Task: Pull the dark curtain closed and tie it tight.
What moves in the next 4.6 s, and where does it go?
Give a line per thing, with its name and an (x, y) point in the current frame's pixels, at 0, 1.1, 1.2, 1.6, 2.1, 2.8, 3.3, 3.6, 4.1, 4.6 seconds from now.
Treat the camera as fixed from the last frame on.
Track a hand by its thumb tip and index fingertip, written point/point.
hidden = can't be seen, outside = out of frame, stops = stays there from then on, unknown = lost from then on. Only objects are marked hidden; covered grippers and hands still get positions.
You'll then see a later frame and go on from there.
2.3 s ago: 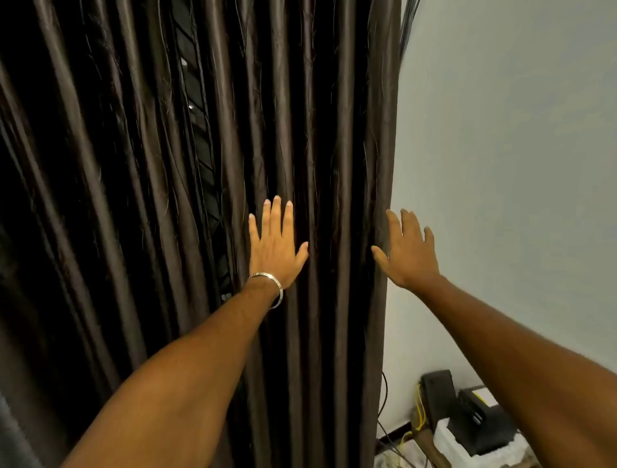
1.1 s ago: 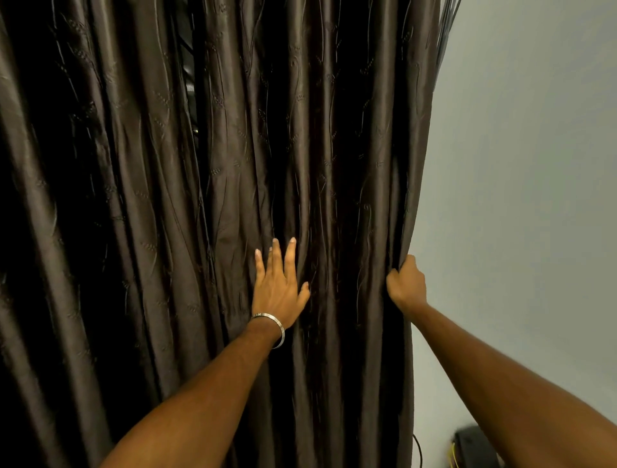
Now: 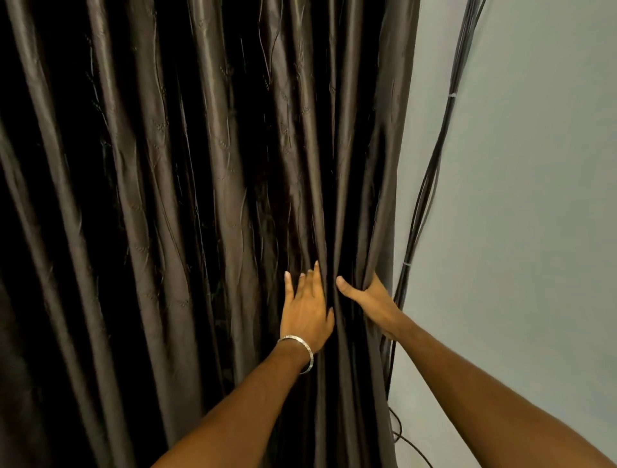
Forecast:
dark brown curtain: (308, 232) (311, 224) (315, 223) (310, 211) (322, 211) (313, 203) stops
left hand: (330, 306)/(313, 265) (272, 273)/(234, 238) (280, 279)/(242, 243) (310, 305)/(294, 262) (290, 289)/(291, 267) (311, 259)/(310, 265) (329, 268)/(306, 255) (319, 269)/(312, 261) stops
right hand: (334, 281)/(346, 262) (351, 249)/(358, 250) (341, 251)/(348, 252) (297, 253)/(303, 246) (310, 258)/(322, 259) (291, 267)/(291, 254) (295, 282)/(296, 261) (317, 288)/(304, 270) (329, 288)/(325, 278) (333, 278)/(324, 284)

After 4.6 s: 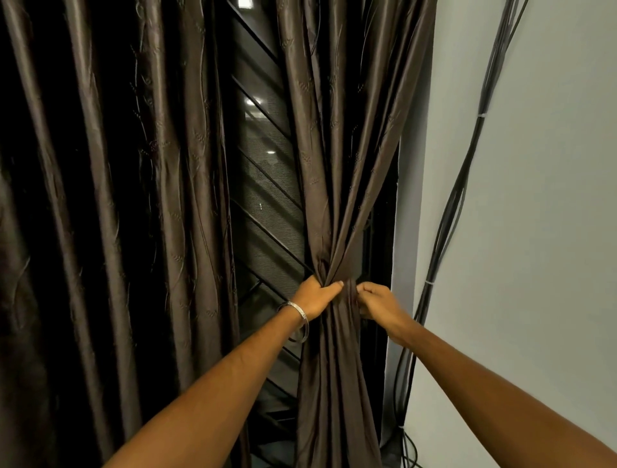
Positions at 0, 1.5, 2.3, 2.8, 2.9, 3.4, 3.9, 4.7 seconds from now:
dark brown fabric tieback: (357, 288) (362, 279) (346, 301) (332, 299) (330, 300) (346, 296) (351, 293) (345, 281)
left hand: (342, 284)/(340, 275) (347, 286)/(337, 274) (348, 278)/(330, 293) (332, 280)/(335, 293) (333, 282)/(348, 295) (353, 281)/(365, 291) (350, 281)/(345, 296) (346, 290)/(355, 300)
right hand: (358, 295)/(349, 301) (365, 285)/(365, 285) (348, 292)/(332, 298) (340, 297)/(327, 299) (337, 301)/(324, 300) (332, 313)/(336, 296) (335, 310)/(335, 315) (358, 281)/(353, 295)

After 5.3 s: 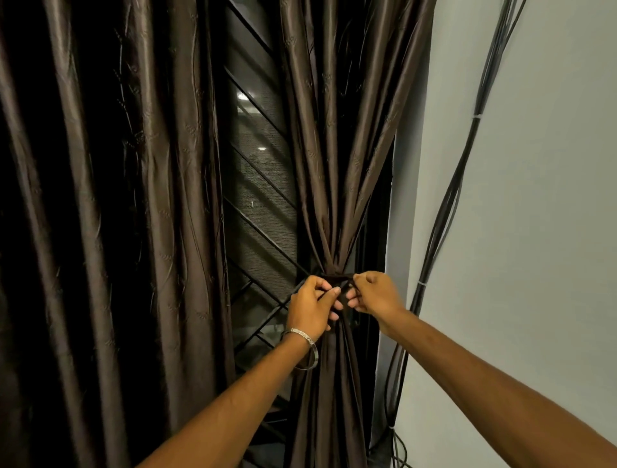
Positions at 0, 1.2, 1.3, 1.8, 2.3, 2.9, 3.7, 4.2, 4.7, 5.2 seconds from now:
dark brown fabric tieback: (338, 282) (333, 297) (333, 298) (336, 294) (336, 297) (341, 298) (341, 286) (334, 286) (340, 289) (340, 289)
left hand: (336, 287)/(331, 292) (337, 287)/(340, 298) (337, 289)/(341, 299) (329, 294)/(335, 295) (333, 295)/(340, 295) (336, 301)/(326, 302) (319, 289)/(310, 292) (340, 313)/(318, 295) (345, 335)/(341, 314) (349, 350)/(332, 325)
right hand: (357, 275)/(348, 288) (334, 284)/(330, 295) (334, 287)/(332, 295) (339, 297)/(352, 288) (334, 288)/(348, 285) (353, 291)/(355, 288) (365, 272)/(371, 271) (341, 274)/(346, 272) (321, 316)/(319, 311) (314, 327)/(322, 316)

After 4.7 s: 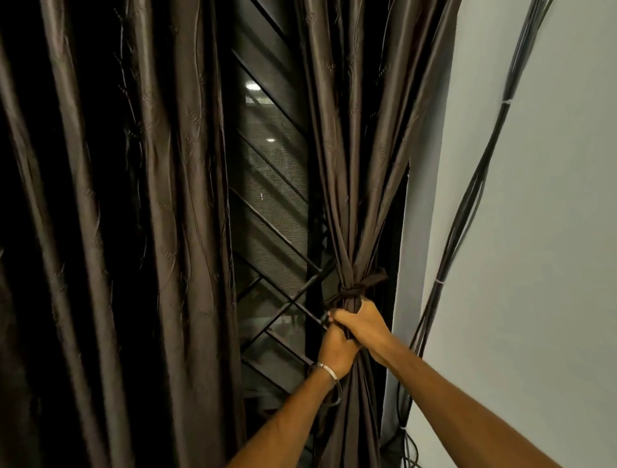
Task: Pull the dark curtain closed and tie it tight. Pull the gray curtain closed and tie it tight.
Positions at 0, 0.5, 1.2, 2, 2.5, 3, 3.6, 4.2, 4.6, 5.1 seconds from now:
dark brown curtain: (355, 217) (352, 217) (355, 218) (342, 206) stops
dark brown curtain: (116, 232) (116, 232) (116, 232) (116, 232) (108, 236) (102, 233) (127, 234) (109, 231) (118, 232) (126, 229)
left hand: (358, 336)/(354, 314) (363, 353)/(344, 324) (315, 381)/(279, 330) (178, 378)/(182, 355) (145, 353)/(126, 325) (198, 355)/(206, 319) (128, 327)/(98, 291) (164, 356)/(147, 303) (126, 327)/(75, 297) (152, 341)/(164, 307)
right hand: (334, 316)/(331, 310) (326, 327)/(333, 316) (323, 354)/(369, 342) (224, 360)/(266, 353) (189, 329)/(216, 298) (160, 310)/(191, 294) (230, 293)/(237, 279) (187, 298)/(201, 283) (188, 294)/(199, 280) (163, 297)/(179, 285)

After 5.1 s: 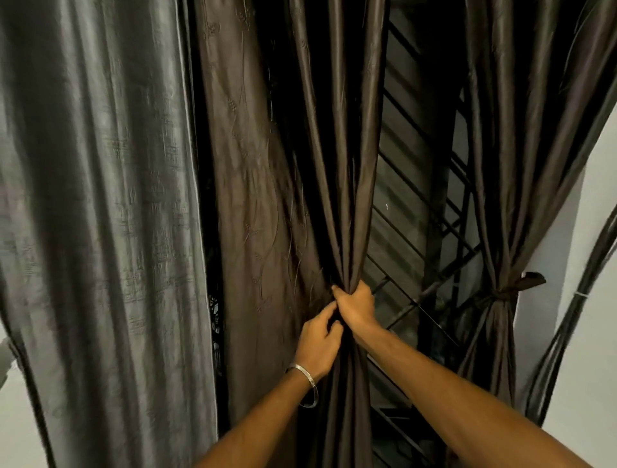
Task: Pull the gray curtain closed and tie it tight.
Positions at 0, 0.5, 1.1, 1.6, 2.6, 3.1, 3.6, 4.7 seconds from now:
dark brown curtain: (297, 232) (292, 235) (311, 231) (318, 230) (316, 215) (309, 202) (313, 192) (303, 171)
dark brown fabric tieback: hidden hidden hidden hidden (263, 203) (263, 203) (263, 203) (263, 165)
left hand: (335, 322)/(340, 296) (300, 290)/(267, 281) (294, 296)/(300, 294) (303, 293)/(302, 288) (350, 242)/(307, 226) (327, 228)/(301, 212) (328, 227)/(305, 216) (319, 176)/(306, 175)
right hand: (333, 288)/(339, 279) (338, 283)/(345, 280) (330, 284)/(341, 280) (312, 280)/(322, 279) (292, 304)/(291, 286) (321, 206)/(318, 222) (290, 199)/(304, 198) (290, 204)/(303, 177)

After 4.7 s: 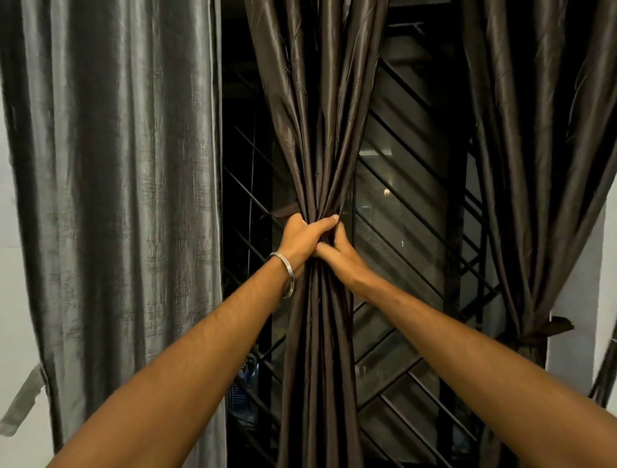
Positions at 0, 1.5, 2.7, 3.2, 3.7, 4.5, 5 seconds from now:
dark brown fabric tieback: (284, 211) (307, 192) (317, 198) (316, 199) (326, 195) (325, 200) (324, 205)
left hand: (335, 219)/(323, 216) (314, 205)/(314, 210) (317, 193)/(325, 185) (314, 188)/(323, 187) (325, 202)/(335, 199) (314, 213)/(310, 202) (308, 219)/(318, 221)
right hand: (307, 245)/(321, 218) (315, 206)/(310, 193) (336, 218)/(329, 199) (331, 212)/(322, 197) (303, 193)/(312, 178) (340, 195)/(340, 189) (339, 203)/(338, 199)

